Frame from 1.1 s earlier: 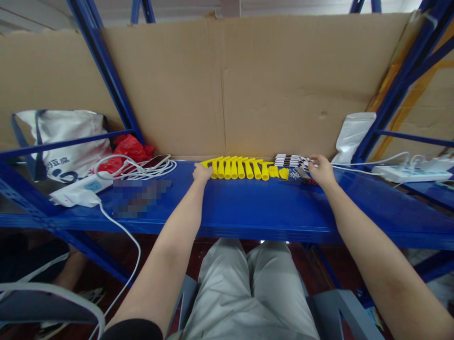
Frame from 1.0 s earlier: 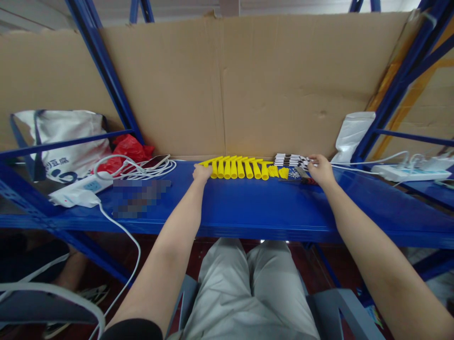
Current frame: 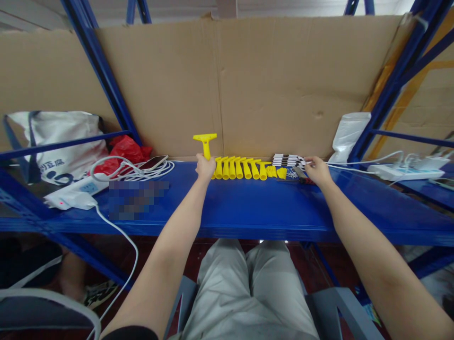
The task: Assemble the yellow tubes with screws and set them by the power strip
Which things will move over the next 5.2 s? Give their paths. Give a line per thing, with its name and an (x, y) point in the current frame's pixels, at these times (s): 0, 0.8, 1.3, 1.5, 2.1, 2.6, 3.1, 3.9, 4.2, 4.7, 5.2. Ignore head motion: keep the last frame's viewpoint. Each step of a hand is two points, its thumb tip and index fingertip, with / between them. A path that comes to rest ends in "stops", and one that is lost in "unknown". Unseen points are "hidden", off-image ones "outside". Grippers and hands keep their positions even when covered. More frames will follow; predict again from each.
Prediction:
yellow T-shaped tube handle: (206, 147) (217, 154) (236, 166) (237, 166) (238, 167) (239, 168) (239, 168) (243, 170) stops
metal scraper blade: hidden hidden hidden hidden hidden hidden (299, 171) (259, 156) (252, 169) stops
left hand: (211, 158)/(206, 155) (219, 154)/(217, 154) (238, 168)/(235, 165) (239, 168)/(236, 166) (241, 170)/(238, 168) (241, 171)/(238, 167) (241, 171)/(239, 168) (244, 174)/(241, 171) (246, 175)/(244, 171) (246, 176)/(244, 172) (247, 176)/(248, 166)
right hand: (305, 165)/(302, 161) (303, 167)/(300, 163) (295, 173)/(298, 169) (298, 174)/(302, 171) (297, 171)/(306, 173) (295, 168)/(306, 171) (296, 168)/(306, 169) (267, 159)/(265, 162) (259, 170)/(259, 173) (258, 170)/(260, 174) (257, 173)/(259, 177)

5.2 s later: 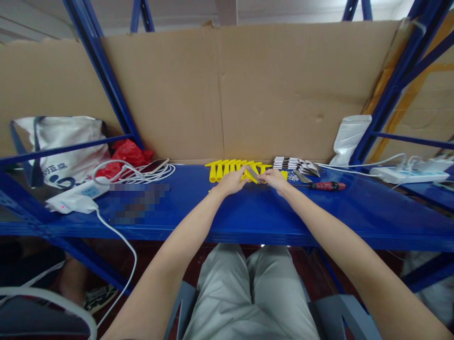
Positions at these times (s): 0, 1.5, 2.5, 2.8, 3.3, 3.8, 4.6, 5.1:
yellow T-shaped tube handle: (244, 177) (218, 188) (222, 189) stops
metal scraper blade: (253, 175) (257, 177) (261, 175) (261, 176) (262, 178) (262, 179) stops
yellow plastic clamp plate: hidden hidden (284, 176) (283, 175) (283, 174) (291, 165) (270, 169) (266, 172)
left hand: (248, 179)/(249, 169) (250, 180)/(257, 174) (252, 178)/(258, 170) (254, 180)/(260, 173) (255, 181)/(261, 175) stops
right hand: (257, 176)/(260, 180) (258, 178)/(260, 180) (287, 177)/(287, 175) (281, 176)/(287, 174) (286, 175)/(287, 173) (295, 160)/(293, 162) (272, 169)/(271, 167) (265, 171)/(268, 171)

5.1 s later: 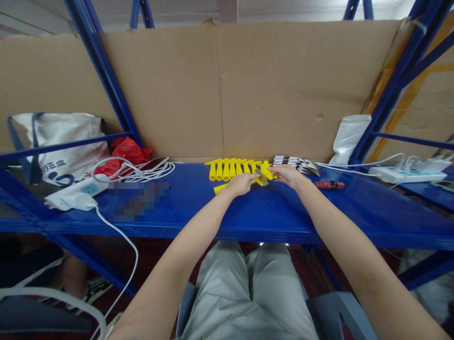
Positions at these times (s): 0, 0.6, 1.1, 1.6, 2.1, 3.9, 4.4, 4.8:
yellow plastic clamp plate: (266, 171) (260, 175) (261, 176) (262, 179) (262, 176) (264, 179) (266, 179) (267, 182)
right hand: (265, 169)/(268, 169) (260, 173)/(264, 176) (259, 174)/(264, 176) (260, 175)/(266, 171) (296, 170)/(289, 167) (286, 175)/(285, 176) (267, 169)/(268, 170) (264, 173)/(266, 175)

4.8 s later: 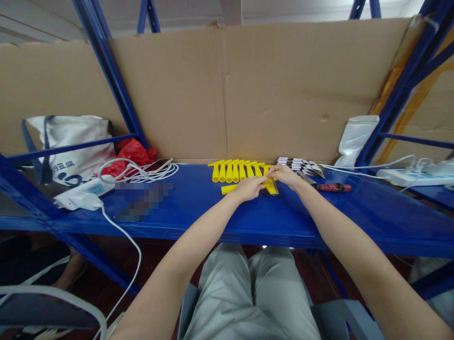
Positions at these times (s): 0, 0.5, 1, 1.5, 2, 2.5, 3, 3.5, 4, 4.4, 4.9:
yellow T-shaped tube handle: (230, 189) (230, 189) (230, 189) (228, 189) (227, 190) (248, 164) (242, 187) (242, 192) (243, 194) stops
yellow plastic clamp plate: (270, 184) (271, 185) (271, 184) (267, 179) (265, 177) (255, 154) (249, 162) (251, 167) (255, 171) stops
left hand: (263, 186)/(268, 184) (263, 186)/(267, 184) (263, 185)/(267, 184) (259, 183)/(263, 176) (256, 182)/(262, 172) (255, 162)/(256, 161) (253, 168)/(252, 169) (255, 174)/(256, 174) (259, 178)/(258, 178) stops
right hand: (267, 175)/(269, 177) (267, 175)/(269, 168) (268, 173)/(269, 168) (268, 177)/(268, 177) (269, 170)/(268, 174) (298, 178)/(297, 178) (295, 178)/(292, 179) (293, 177)/(291, 179) (292, 174)/(289, 175) (267, 175)/(268, 177) (264, 176)/(265, 175)

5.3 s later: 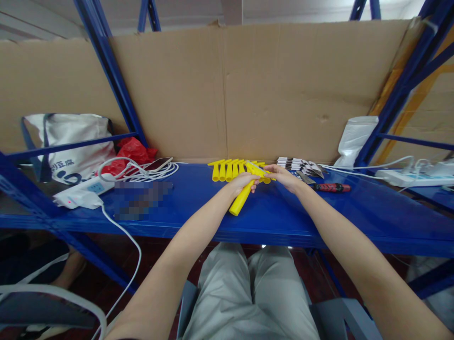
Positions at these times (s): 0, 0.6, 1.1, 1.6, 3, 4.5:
red and black screwdriver: (331, 188) (331, 188) (331, 188) (331, 188) (294, 156) (294, 159)
right hand: (263, 174)/(262, 169) (263, 175)/(262, 173) (276, 164)/(276, 164) (334, 181)/(328, 179) (298, 143)/(300, 149) (307, 146)/(309, 154)

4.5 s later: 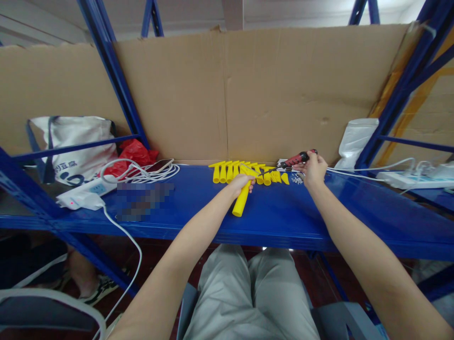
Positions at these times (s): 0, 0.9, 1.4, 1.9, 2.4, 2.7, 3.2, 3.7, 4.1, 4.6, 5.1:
right hand: (307, 148)/(309, 155) (300, 149)/(307, 149) (301, 146)/(299, 151) (303, 145)/(306, 153) (304, 145)/(308, 153) (306, 144)/(305, 151) (305, 145)/(309, 154) (302, 146)/(303, 150) (305, 145)/(305, 152) (305, 146)/(309, 154) (302, 149)/(304, 153)

